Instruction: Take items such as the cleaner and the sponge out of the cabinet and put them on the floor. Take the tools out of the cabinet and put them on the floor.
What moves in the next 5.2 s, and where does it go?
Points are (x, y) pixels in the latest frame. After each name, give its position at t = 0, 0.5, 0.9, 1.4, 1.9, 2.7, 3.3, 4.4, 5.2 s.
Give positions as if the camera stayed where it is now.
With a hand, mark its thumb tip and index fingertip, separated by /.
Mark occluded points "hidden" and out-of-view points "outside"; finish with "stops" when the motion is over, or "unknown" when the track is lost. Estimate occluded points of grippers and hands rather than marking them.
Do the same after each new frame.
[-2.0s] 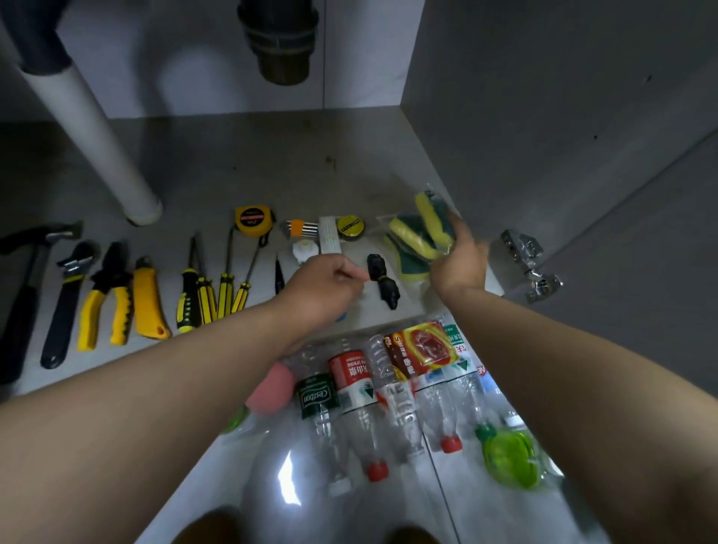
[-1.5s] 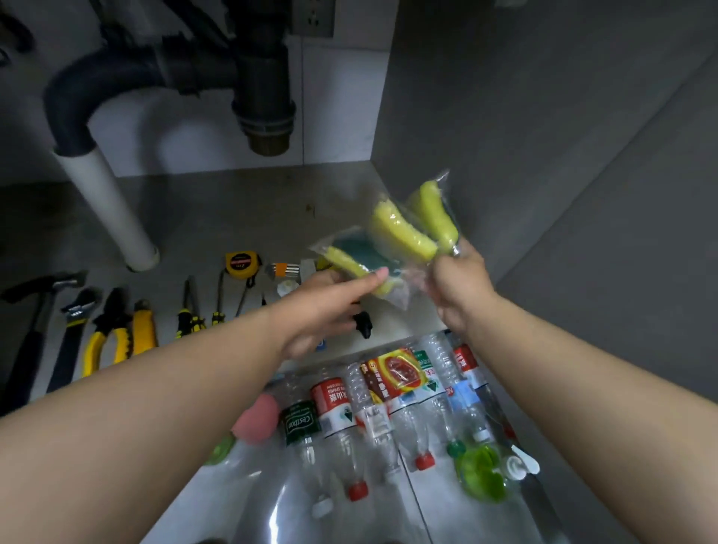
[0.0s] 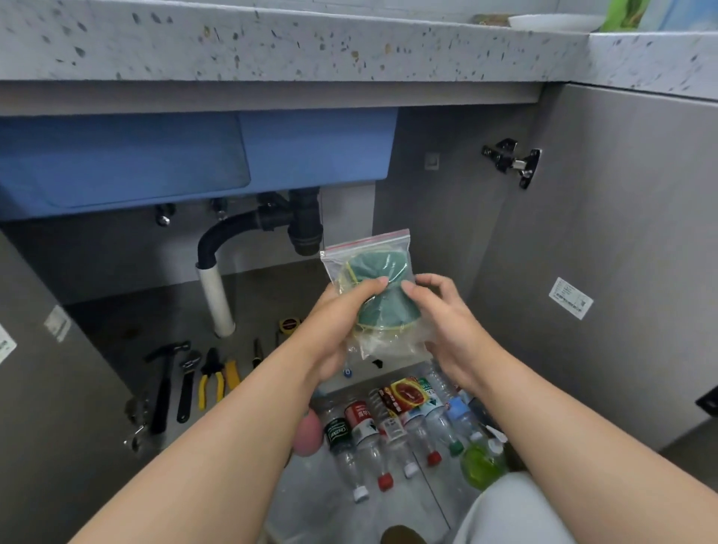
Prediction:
bagged yellow-green sponges: (377, 294) (444, 407) (454, 492) (447, 487) (448, 482) (438, 476) stops
black plastic fitting: (378, 363) (378, 363) (378, 363) (378, 363) (378, 363) (368, 348) (364, 366) (291, 350) (262, 401)
yellow-labelled tape roll: (347, 322) (347, 322) (347, 322) (347, 322) (347, 322) (347, 322) (347, 322) (349, 330) (334, 435)
left hand: (387, 285)/(386, 278) (409, 357)/(395, 360) (383, 401)/(382, 401) (376, 407)/(377, 406) (368, 404)/(366, 401) (298, 380)/(303, 379) (317, 368)/(323, 362) (285, 354)/(287, 347) (248, 410)/(252, 399)
right hand: (401, 287)/(407, 281) (447, 411)/(441, 405) (456, 489)/(454, 494) (454, 482)/(484, 511) (453, 480)/(475, 496) (378, 375)/(373, 356) (370, 376)/(371, 373) (352, 341)/(349, 327) (331, 450)/(317, 431)

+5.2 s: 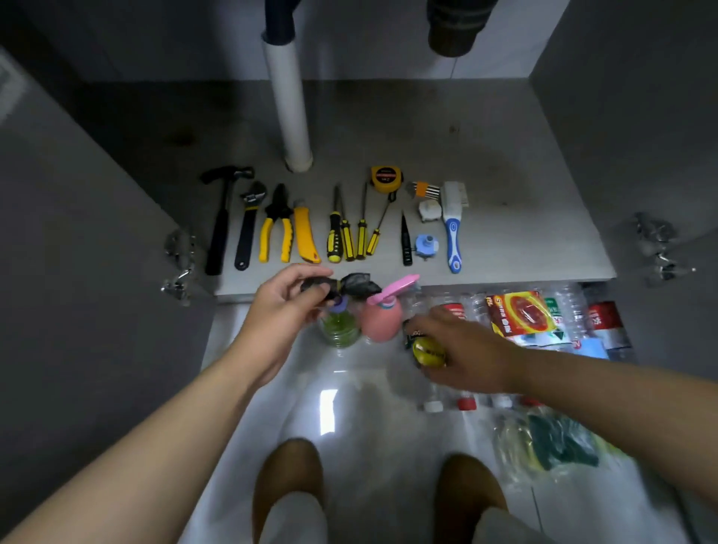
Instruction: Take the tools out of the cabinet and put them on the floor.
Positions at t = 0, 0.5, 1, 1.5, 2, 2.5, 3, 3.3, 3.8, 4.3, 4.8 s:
black plastic fitting: (341, 286) (332, 364) (340, 359) (348, 353) stops
yellow-labelled tape roll: (427, 351) (380, 374) (382, 355) stops
blue and white scrub brush: (453, 227) (453, 227) (453, 227) (453, 227) (460, 224) (308, 260) (289, 371) (305, 355) (303, 349) stops
small blue valve cap: (425, 245) (425, 245) (425, 245) (425, 245) (425, 245) (425, 245) (425, 245) (425, 245) (425, 245) (426, 244) (358, 234)
left hand: (321, 293)/(328, 279) (329, 377)/(330, 364) (320, 375)/(324, 356) (314, 358)/(324, 347) (296, 319)/(306, 308) (305, 268)/(314, 267) (288, 358)/(288, 359) (306, 355)/(309, 349) (274, 291)/(286, 283) (382, 246)/(387, 230) (373, 246)/(368, 220)
right hand: (423, 373)/(407, 342) (382, 395)/(378, 359) (379, 419)/(373, 373) (435, 286)/(433, 292) (447, 254)/(460, 259) (336, 324)/(339, 299) (359, 289)/(356, 297) (403, 248)/(397, 254) (436, 267)/(437, 239) (432, 244)/(433, 239) (428, 207)/(422, 199)

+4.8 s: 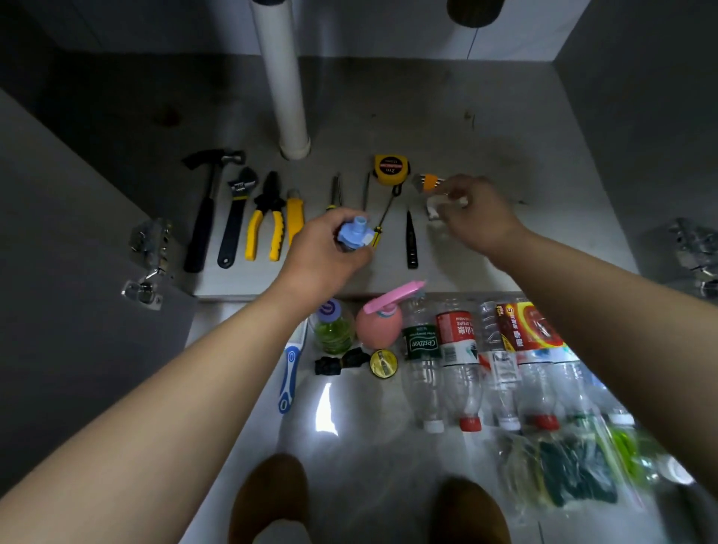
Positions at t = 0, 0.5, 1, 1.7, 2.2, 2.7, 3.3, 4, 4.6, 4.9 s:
small blue valve cap: (356, 233) (288, 233) (247, 340) (259, 333) (267, 322) stops
white tape roll: (438, 206) (448, 233) (387, 385) (380, 393) stops
yellow tape measure: (390, 168) (390, 168) (390, 168) (390, 168) (390, 168) (390, 168) (398, 167) (393, 172) (352, 214) (279, 328)
hex key set in orange holder: (429, 182) (429, 182) (429, 182) (429, 182) (429, 182) (429, 182) (435, 179) (450, 206) (483, 313) (422, 402)
left hand: (372, 249)/(367, 218) (300, 232)/(310, 231) (246, 323)/(263, 329) (276, 329)/(260, 328) (258, 338)/(257, 325) (341, 220)/(352, 225) (388, 202)/(405, 161) (391, 187)/(398, 152) (371, 199)/(363, 188) (282, 305)/(291, 301)
right hand: (437, 205)/(431, 195) (448, 241)/(446, 225) (399, 381)/(390, 382) (393, 402)/(379, 384) (402, 369)/(393, 376) (463, 253)/(452, 233) (447, 218)/(436, 191) (449, 210)/(460, 199) (492, 333)/(498, 338) (431, 414)/(434, 416)

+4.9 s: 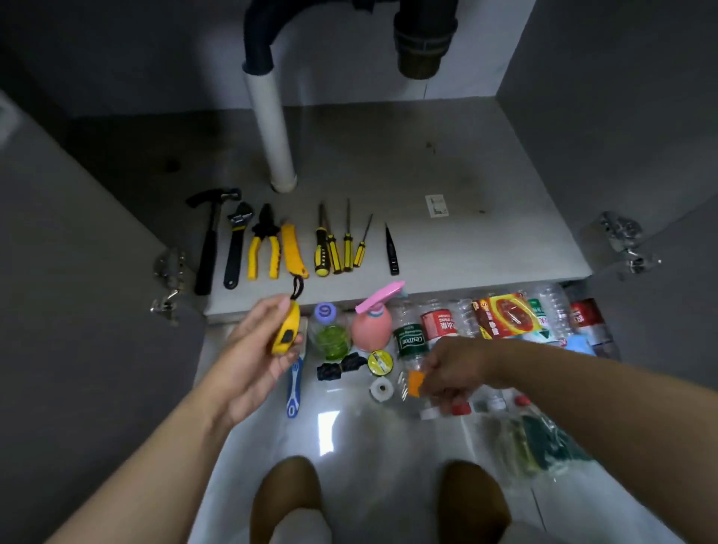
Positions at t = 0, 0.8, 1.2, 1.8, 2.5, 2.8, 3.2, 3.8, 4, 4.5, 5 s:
yellow tape measure: (286, 328) (261, 398) (262, 393) (270, 372) stops
hex key set in orange holder: (414, 384) (331, 392) (330, 389) (342, 384) stops
large black and yellow screwdriver: (321, 243) (321, 243) (321, 243) (321, 243) (321, 243) (324, 235) (306, 227) (230, 381) (228, 389) (236, 374) (233, 367)
black voltage tester pen: (392, 249) (392, 249) (392, 249) (392, 249) (392, 249) (393, 247) (426, 236) (343, 415) (332, 422) (321, 404) (325, 404)
left hand: (288, 305)/(296, 303) (258, 396)/(255, 390) (259, 396)/(256, 390) (267, 388)/(269, 385) (319, 248)/(320, 238) (329, 257)/(320, 252) (313, 252)/(311, 248) (252, 411)/(249, 405) (243, 417)/(244, 414) (239, 410)/(250, 394) (268, 291)/(275, 281)
right hand: (422, 392)/(426, 395) (350, 407)/(353, 391) (345, 449)/(328, 398) (338, 426)/(326, 412) (406, 255)/(410, 256) (391, 260)/(408, 256) (431, 249)/(431, 255) (359, 432)/(361, 432) (344, 439)/(346, 437) (339, 418)/(337, 412) (412, 328)/(417, 339)

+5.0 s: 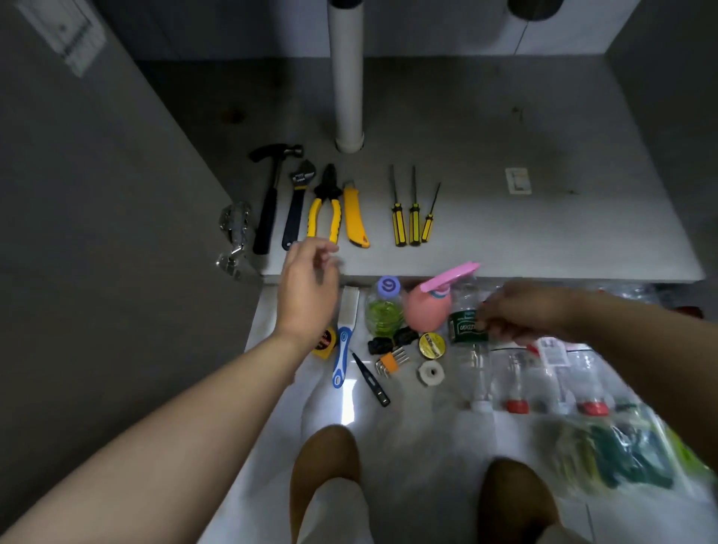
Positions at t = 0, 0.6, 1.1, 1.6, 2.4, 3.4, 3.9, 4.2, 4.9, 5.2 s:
yellow striped screwdriver: (396, 210) (397, 208) (384, 197) (311, 298) (289, 362) (299, 353) stops
yellow striped screwdriver: (414, 209) (414, 209) (414, 209) (414, 209) (414, 209) (411, 210) (420, 200) (393, 243) (406, 401) (402, 392)
small yellow striped screwdriver: (430, 215) (429, 216) (439, 219) (405, 199) hidden (393, 405) stops
yellow-handled pliers: (325, 202) (325, 202) (325, 202) (325, 202) (325, 202) (328, 196) (321, 205) (307, 283) (276, 371) (257, 355)
left hand: (331, 258)/(338, 248) (407, 228)/(408, 218) (388, 228)/(393, 219) (315, 335)/(326, 323) (291, 403)/(302, 377) (338, 226)/(319, 199) (337, 243)/(298, 214) (327, 318)/(298, 304) (297, 407)/(269, 394) (276, 375)/(266, 380)
right hand: (481, 315)/(485, 328) (440, 226)/(426, 224) (428, 228)/(432, 222) (415, 225)/(417, 214) (414, 406)/(396, 380) (406, 231)/(397, 213) (424, 223)/(435, 196) (408, 286)/(408, 262) (422, 431)/(417, 406) (424, 415)/(417, 395)

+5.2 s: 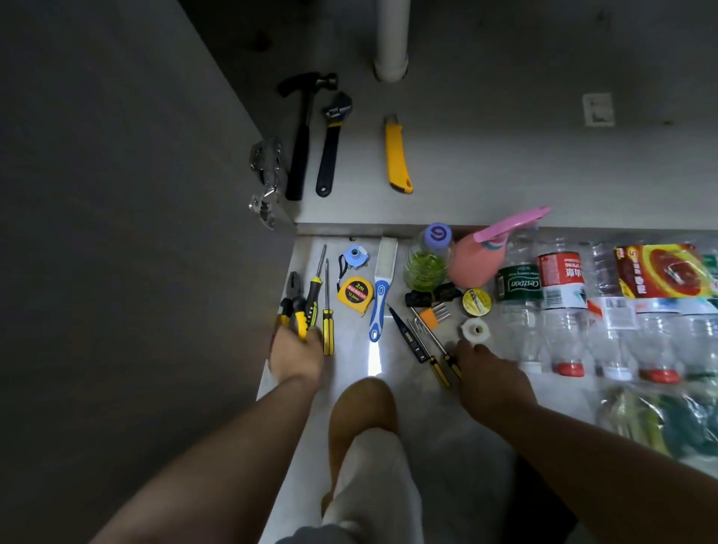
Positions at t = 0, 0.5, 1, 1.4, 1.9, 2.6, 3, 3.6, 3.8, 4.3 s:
yellow striped screwdriver: (442, 349) (438, 354) (437, 352) (446, 364) stops
yellow-handled pliers: (293, 306) (326, 306) (325, 313) (337, 333) stops
adjustable wrench: (331, 144) (331, 144) (331, 144) (331, 144) (337, 131) (355, 254) (359, 350) (383, 392) (367, 379) (365, 386)
yellow utility knife: (397, 155) (397, 155) (397, 155) (397, 155) (404, 145) (529, 287) (491, 387) (477, 363) (472, 360) (501, 389)
left hand: (312, 327)/(302, 331) (341, 324)/(321, 312) (337, 339)/(317, 316) (347, 212)/(350, 178) (334, 167)/(313, 147) (342, 281)/(355, 279) (336, 362)/(348, 365) (355, 404)/(370, 397) (336, 386)/(350, 377) (359, 218)/(371, 200)
right hand: (466, 373)/(459, 353) (452, 376)/(453, 347) (455, 367)/(448, 355) (435, 194)/(429, 181) (415, 184)/(403, 167) (541, 350)/(539, 319) (519, 433)/(502, 381) (482, 403)/(471, 380) (467, 395)/(460, 382) (457, 264)/(448, 260)

